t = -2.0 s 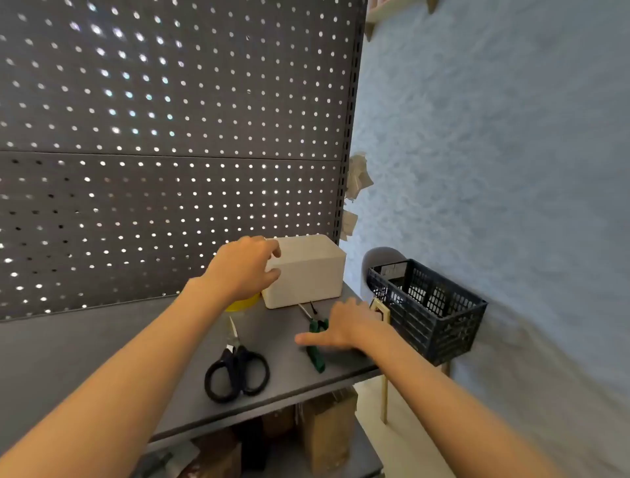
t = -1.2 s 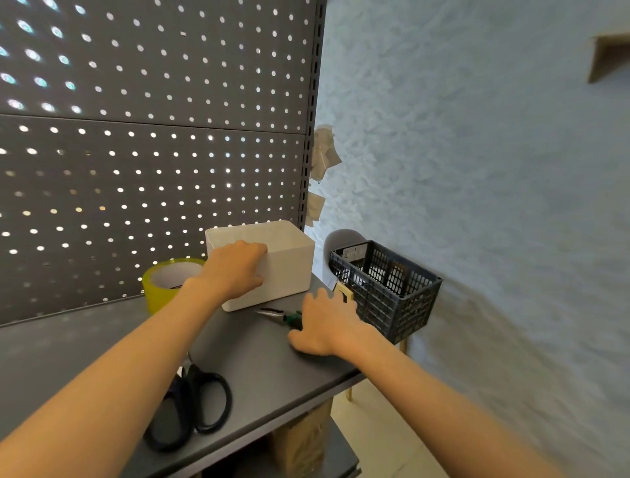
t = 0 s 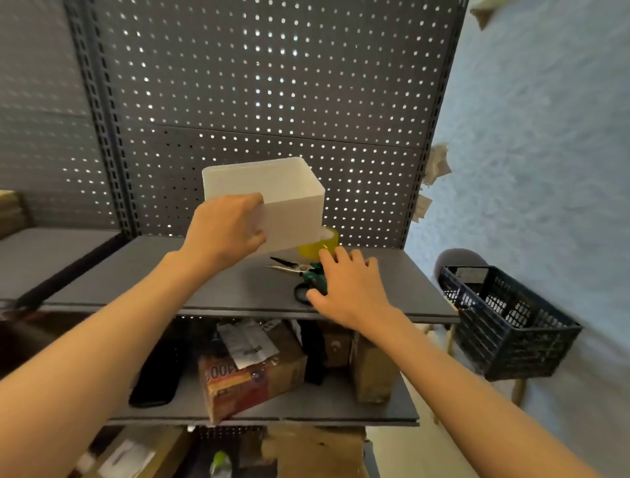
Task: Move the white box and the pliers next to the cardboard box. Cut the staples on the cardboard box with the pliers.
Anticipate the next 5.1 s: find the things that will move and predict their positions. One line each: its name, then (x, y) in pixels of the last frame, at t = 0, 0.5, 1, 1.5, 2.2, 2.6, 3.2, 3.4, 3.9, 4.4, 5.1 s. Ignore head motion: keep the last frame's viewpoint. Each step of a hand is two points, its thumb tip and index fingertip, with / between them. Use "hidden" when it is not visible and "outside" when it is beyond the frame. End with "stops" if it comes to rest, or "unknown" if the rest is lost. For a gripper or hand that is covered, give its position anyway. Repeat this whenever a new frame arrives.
white plastic box: (266, 204) (42, 231) outside outside outside outside outside outside outside outside outside
green-handled pliers: (308, 271) (136, 313) outside outside outside outside outside outside outside outside outside
left hand: (262, 223)/(255, 204) (36, 261)/(18, 230) outside outside outside outside outside outside outside outside outside
right hand: (307, 284)/(321, 254) (132, 332)/(158, 284) outside outside outside outside outside outside outside outside outside

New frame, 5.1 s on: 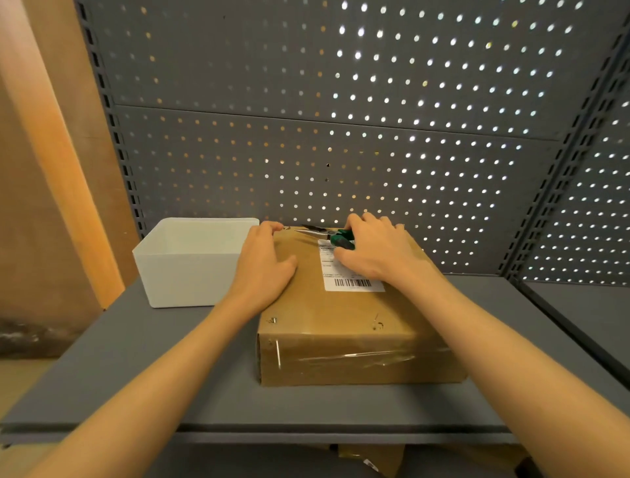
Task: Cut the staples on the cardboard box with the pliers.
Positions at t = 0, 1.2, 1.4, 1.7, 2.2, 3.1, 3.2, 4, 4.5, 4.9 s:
green-handled pliers: (332, 235) (327, 233) (326, 233) (326, 234) (325, 234) (329, 231) (330, 230) (349, 203) (275, 208) (283, 212)
thin metal nail: (290, 230) (290, 230) (290, 230) (290, 230) (290, 230) (294, 229) (295, 228) (304, 200) (227, 215) hidden
left hand: (290, 253)/(281, 220) (300, 244)/(308, 246) stops
right hand: (335, 246)/(349, 230) (330, 241)/(339, 228) (330, 240)/(336, 229) (323, 240)/(330, 221) (321, 236)/(333, 228) (326, 230)/(339, 226) (326, 230)/(340, 228) (348, 207)/(360, 218) (275, 212)/(289, 215) (281, 218)/(291, 209)

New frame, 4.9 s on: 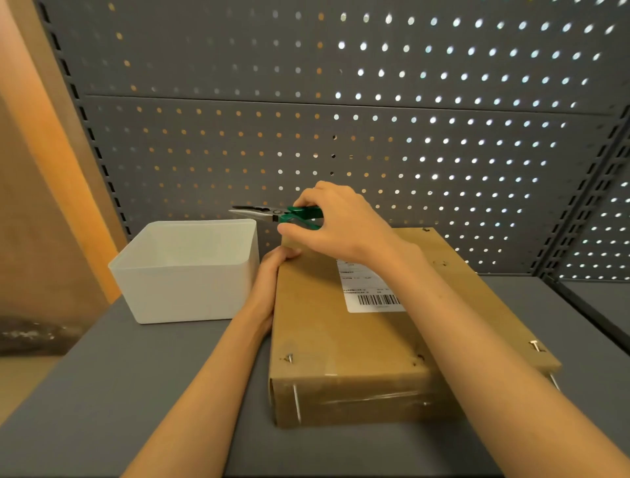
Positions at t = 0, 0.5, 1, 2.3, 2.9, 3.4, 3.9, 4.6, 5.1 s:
green-handled pliers: (281, 215) (313, 247) (334, 284) (372, 353) (372, 352) (367, 337) (366, 316) (370, 341) (370, 350)
thin metal nail: (295, 395) (295, 395) (295, 395) (295, 395) (299, 394) (297, 376) (297, 370) stops
left hand: (299, 249)/(313, 251) (296, 249)/(317, 255) (294, 358)/(296, 305) (316, 397)/(308, 313) (311, 390)/(306, 311) (311, 396)/(303, 311) (313, 397)/(306, 312) (313, 405)/(308, 312) (297, 385)/(304, 309)
right hand: (278, 222)/(291, 210) (308, 258)/(322, 246) (329, 299)/(336, 281) (371, 370)/(361, 347) (369, 367)/(368, 353) (367, 350)/(359, 328) (364, 326)/(363, 319) (372, 359)/(369, 343) (374, 369)/(373, 346)

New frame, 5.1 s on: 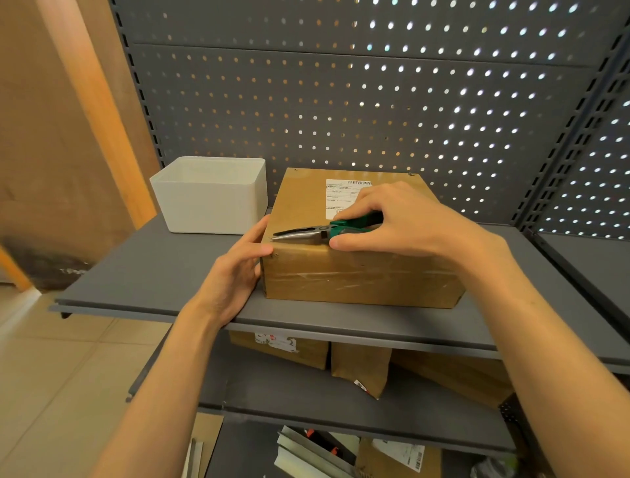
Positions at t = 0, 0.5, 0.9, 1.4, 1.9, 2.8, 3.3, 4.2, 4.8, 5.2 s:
green-handled pliers: (330, 232) (330, 235) (335, 224) (330, 200) (285, 155) (300, 147) (386, 186) (536, 243) (539, 267) (533, 258)
thin metal nail: (275, 242) (274, 242) (277, 231) (272, 204) (237, 156) hidden hidden hidden hidden hidden
left hand: (276, 252)/(291, 215) (281, 255)/(291, 215) (281, 254)/(292, 216) (278, 246)/(289, 215) (273, 228)/(283, 217) (272, 226)/(281, 218) (291, 225)/(285, 209) (467, 269)/(436, 231) (463, 271)/(435, 237) (466, 271)/(435, 237)
right hand: (327, 237)/(336, 236) (326, 240)/(327, 239) (335, 233)/(329, 222) (330, 207)/(328, 209) (282, 156)/(301, 172) (294, 150)/(310, 159) (384, 190)/(384, 188) (535, 248)/(532, 232) (537, 273)/(530, 267) (535, 266)/(530, 249)

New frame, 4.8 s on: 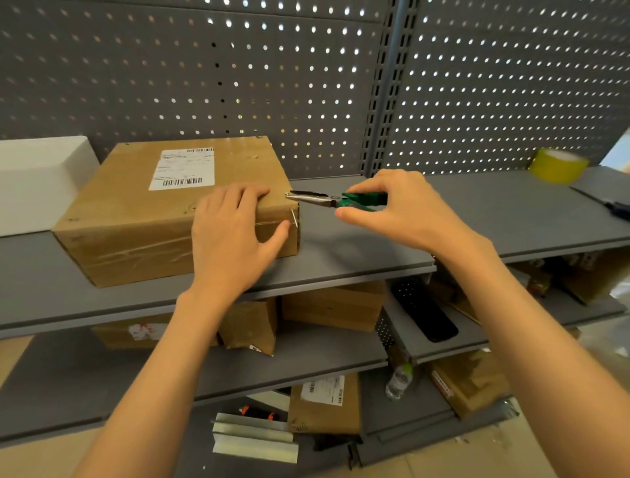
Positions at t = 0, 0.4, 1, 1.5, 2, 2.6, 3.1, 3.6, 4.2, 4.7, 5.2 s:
green-handled pliers: (341, 201) (335, 194) (329, 193) (320, 175) (301, 154) (170, 143) (51, 119) (51, 115) (231, 114) (286, 137) (284, 140)
thin metal nail: (294, 215) (294, 215) (292, 208) (282, 183) (262, 156) (124, 150) (11, 128) hidden hidden hidden hidden
left hand: (286, 217)/(262, 191) (287, 217)/(263, 191) (286, 215)/(263, 193) (287, 217)/(264, 192) (285, 213)/(264, 187) (76, 196)/(61, 189) outside outside (167, 130)/(165, 119) (229, 139)/(216, 139) (238, 138)/(225, 136)
right hand: (335, 206)/(338, 202) (332, 200)/(338, 187) (326, 198)/(331, 203) (318, 180)/(326, 186) (299, 158)/(315, 171) (165, 147)/(181, 161) (45, 122)/(85, 137) (44, 118)/(82, 127) (224, 113)/(250, 117) (280, 136)/(297, 140) (280, 140)/(298, 139)

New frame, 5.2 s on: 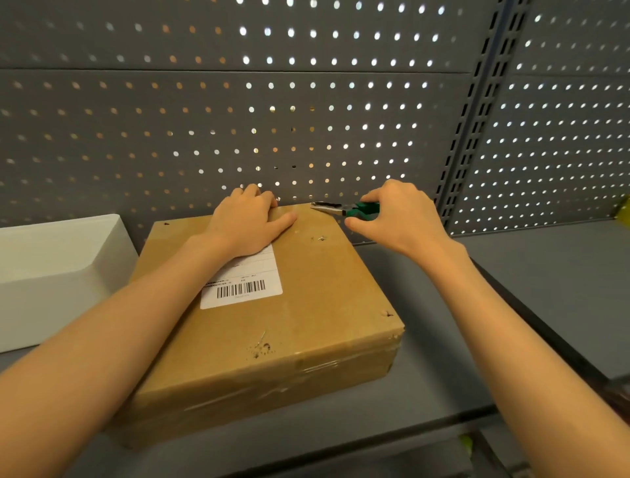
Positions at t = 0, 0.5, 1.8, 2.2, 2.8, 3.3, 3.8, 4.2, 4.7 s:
right hand: (347, 213)/(365, 208) (343, 211)/(360, 209) (347, 213)/(366, 211) (348, 216)/(372, 219) (344, 217)/(374, 223) (345, 217)/(367, 211) (343, 218)/(367, 222) (323, 213)/(349, 221) (341, 212)/(370, 220)

